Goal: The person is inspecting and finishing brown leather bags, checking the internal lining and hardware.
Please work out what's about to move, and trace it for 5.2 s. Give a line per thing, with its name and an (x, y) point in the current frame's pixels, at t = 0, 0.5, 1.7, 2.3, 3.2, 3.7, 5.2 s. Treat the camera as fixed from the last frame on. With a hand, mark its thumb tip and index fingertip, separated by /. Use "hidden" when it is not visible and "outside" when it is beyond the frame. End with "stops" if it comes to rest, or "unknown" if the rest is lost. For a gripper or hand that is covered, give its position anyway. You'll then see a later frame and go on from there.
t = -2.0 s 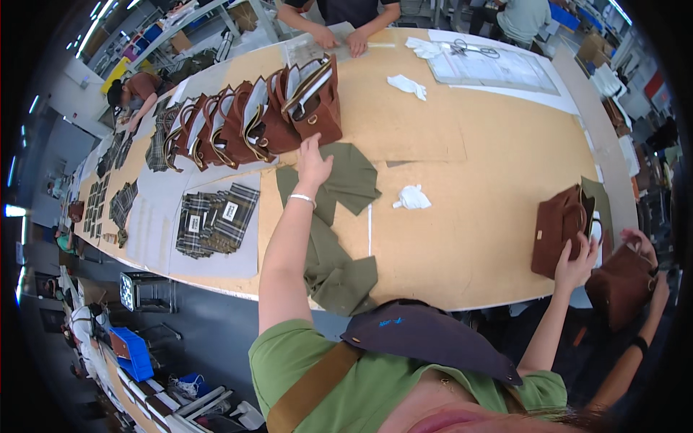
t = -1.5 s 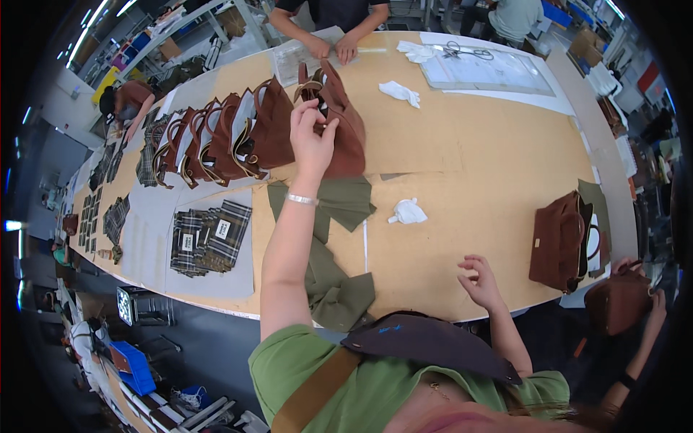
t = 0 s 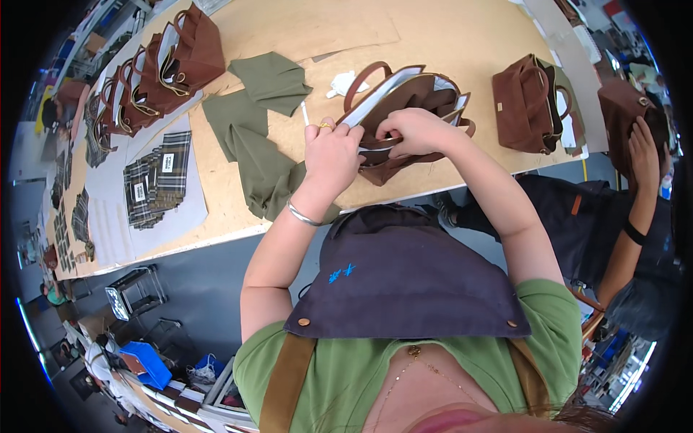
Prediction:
brown leather handbag with gold zipper: (403, 124) (404, 124) (423, 169) (410, 170) (411, 167) (410, 169) (403, 171)
left hand: (359, 156)/(361, 142) (372, 151)/(375, 137) (418, 159)/(420, 155) (412, 157)/(406, 155) (417, 155)/(407, 154) (417, 155)/(406, 154) (417, 161)/(410, 154)
right hand: (396, 159)/(382, 135) (403, 142)/(398, 132) (428, 127)/(421, 125) (432, 139)/(421, 138) (443, 142)/(430, 141) (435, 139)/(434, 142) (432, 158)/(422, 149)

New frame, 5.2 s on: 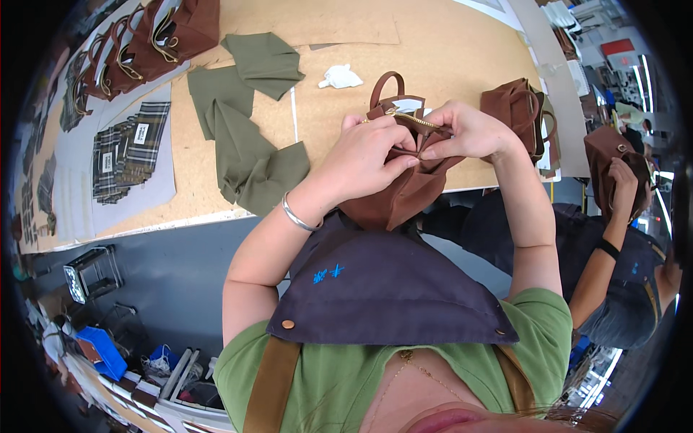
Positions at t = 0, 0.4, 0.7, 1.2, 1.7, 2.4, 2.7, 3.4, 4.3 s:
left hand: (412, 161)/(406, 153) (401, 155)/(396, 142) (400, 129)/(396, 127) (414, 127)/(412, 126) (415, 129)/(415, 128) (415, 134)/(412, 134) (419, 136)/(418, 129) (430, 159)/(420, 156) (396, 149)/(405, 146)
right hand: (426, 160)/(416, 150) (426, 145)/(432, 128) (428, 143)/(437, 137) (430, 139)/(436, 131) (430, 141)/(437, 136) (425, 139)/(433, 133) (429, 139)/(431, 110) (441, 142)/(444, 113) (423, 139)/(417, 114)

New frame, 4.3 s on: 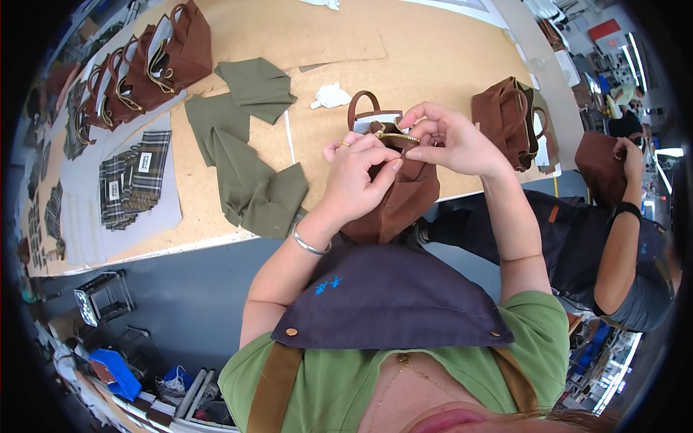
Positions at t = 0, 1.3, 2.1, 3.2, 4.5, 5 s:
brown leather handbag with gold zipper: (392, 180) (375, 128) (390, 180) stops
left hand: (386, 164)/(394, 161) (360, 170)/(370, 163) (376, 172)/(373, 164) (373, 184)/(367, 173) (370, 168)/(363, 162) (374, 165)/(362, 164)
right hand: (411, 153)/(403, 129) (390, 172)/(399, 161) (401, 174)/(396, 170) (397, 180)/(390, 177) (389, 154)/(385, 156) (387, 158)/(382, 159)

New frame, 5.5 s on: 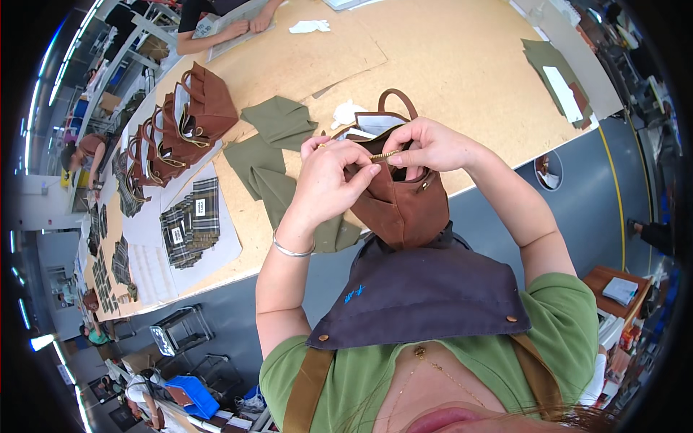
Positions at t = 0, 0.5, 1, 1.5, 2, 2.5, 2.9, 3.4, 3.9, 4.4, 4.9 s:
brown leather handbag with gold zipper: (397, 182) (397, 182) (396, 183) (396, 184) (396, 182) (397, 179) (395, 184) (398, 188) (390, 193) (387, 169) (387, 148)
left hand: (378, 169)/(366, 173) (381, 169)/(368, 171) (380, 169)/(369, 170) (373, 167)/(370, 161) (374, 171)/(372, 167) (380, 187)/(369, 176) (378, 181)/(378, 164) (387, 186)/(386, 177) (366, 178)/(366, 171) (386, 212)/(384, 205) (367, 198)/(366, 174)
right hand: (389, 163)/(385, 162) (389, 162)/(386, 164) (386, 164)/(385, 165) (391, 161)/(392, 160) (387, 187)/(394, 185) (415, 191)/(421, 167) (411, 184)/(416, 171) (411, 162)/(408, 162) (409, 166)/(403, 167) (417, 199)/(417, 195) (421, 146)/(425, 134)

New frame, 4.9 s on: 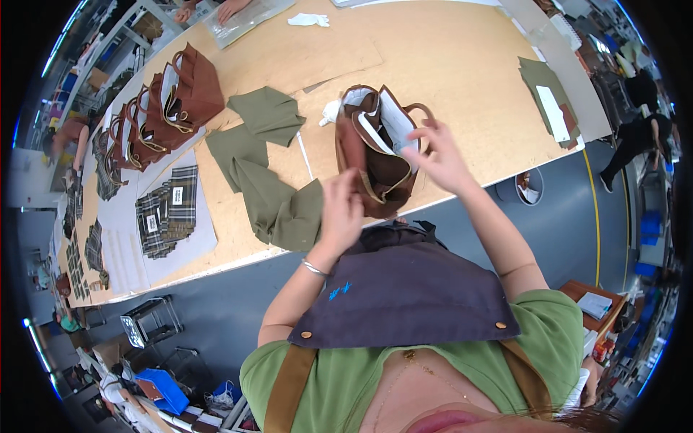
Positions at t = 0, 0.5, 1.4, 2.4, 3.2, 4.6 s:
brown leather handbag with gold zipper: (378, 149) (374, 162) (381, 158) (382, 177) (373, 181) (372, 181)
left hand: (352, 198)/(353, 174) (349, 170)/(347, 159) (349, 177)/(352, 171) (383, 185)/(382, 179) (377, 178)/(370, 175) (384, 173)/(376, 173)
right hand: (412, 151)/(418, 140) (430, 149)/(426, 154) (404, 176)/(398, 171) (393, 150)/(376, 138) (394, 154)/(388, 155) (403, 154)/(391, 160)

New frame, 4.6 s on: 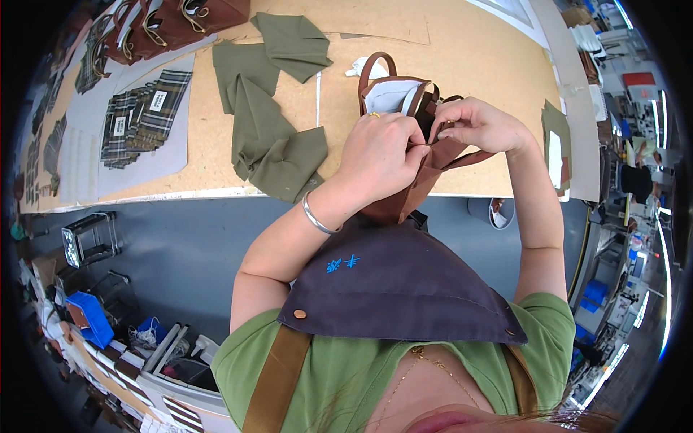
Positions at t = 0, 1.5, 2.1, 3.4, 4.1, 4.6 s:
left hand: (422, 149)/(413, 145) (414, 148)/(409, 137) (416, 150)/(409, 136) (416, 128)/(405, 130) (417, 133)/(410, 135) (418, 150)/(410, 137)
right hand: (444, 138)/(430, 139) (428, 141)/(424, 137) (420, 121)/(419, 125) (429, 121)/(420, 119) (430, 132)/(425, 131) (428, 133)/(430, 131)

